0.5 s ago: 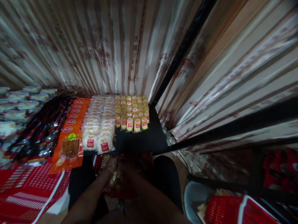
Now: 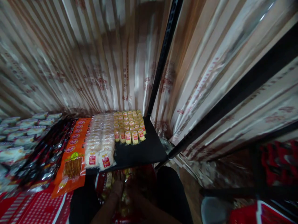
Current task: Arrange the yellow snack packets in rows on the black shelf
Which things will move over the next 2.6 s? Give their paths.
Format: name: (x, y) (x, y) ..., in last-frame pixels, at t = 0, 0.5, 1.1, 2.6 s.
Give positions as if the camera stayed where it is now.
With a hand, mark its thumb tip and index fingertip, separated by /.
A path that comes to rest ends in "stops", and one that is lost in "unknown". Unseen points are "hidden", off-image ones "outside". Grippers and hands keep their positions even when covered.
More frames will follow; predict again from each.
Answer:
yellow snack packet with red label: hidden hidden (126, 185) (117, 140)

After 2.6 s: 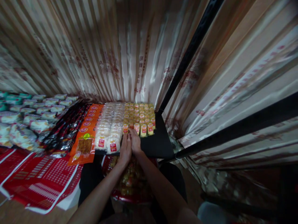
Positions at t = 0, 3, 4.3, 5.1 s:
yellow snack packet with red label: hidden (128, 173) (131, 131) (132, 130)
left hand: (129, 138)/(127, 133) (124, 174)/(125, 167) (131, 144)/(133, 136) (132, 142)/(132, 133)
right hand: (130, 135)/(128, 129) (128, 174)/(126, 171) (134, 133)/(133, 128) (137, 134)/(134, 131)

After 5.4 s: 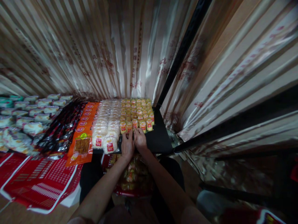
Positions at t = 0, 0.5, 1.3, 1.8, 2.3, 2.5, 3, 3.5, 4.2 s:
left hand: (132, 139)/(132, 130) (131, 133)/(131, 128) (131, 134)/(131, 130) (130, 134)/(131, 128) (130, 135)/(132, 129) (130, 135)/(132, 129) (141, 136)/(146, 129) (140, 135)/(144, 129) (140, 136)/(144, 128)
right hand: (135, 132)/(132, 126) (135, 133)/(131, 127) (133, 133)/(133, 125) (140, 135)/(136, 127) (142, 135)/(140, 125) (141, 135)/(140, 126) (150, 133)/(149, 126) (147, 128)/(148, 121) (147, 126)/(147, 119)

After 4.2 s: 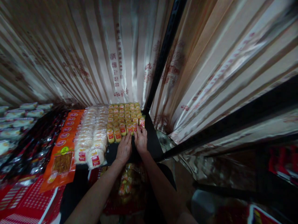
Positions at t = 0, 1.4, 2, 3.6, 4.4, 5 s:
left hand: (129, 143)/(133, 134) (133, 144)/(137, 134) (132, 144)/(136, 134) (106, 175)/(106, 173) (106, 177)/(107, 172) (102, 183)/(101, 190)
right hand: (135, 132)/(136, 124) (141, 125)/(141, 119) (141, 125)/(140, 119) (107, 176)/(104, 176) (111, 173)/(106, 169) (110, 194)/(106, 179)

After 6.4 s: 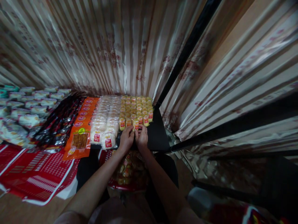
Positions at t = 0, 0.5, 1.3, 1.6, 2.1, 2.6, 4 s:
yellow snack packet with red label: hidden hidden hidden hidden (124, 163) (128, 152) (143, 126)
right hand: (136, 129)/(138, 125) (137, 131)/(135, 128) (124, 182)/(123, 183) (124, 174)/(122, 175) (130, 159)/(129, 163) (134, 149)/(134, 153) (145, 128)/(146, 126)

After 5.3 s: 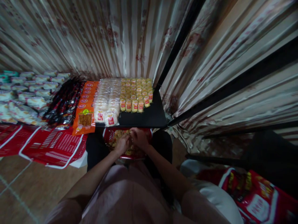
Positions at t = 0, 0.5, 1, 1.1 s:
left hand: (128, 140)/(132, 140) (129, 139)/(129, 138) (127, 146)/(126, 146) (127, 145)/(125, 145)

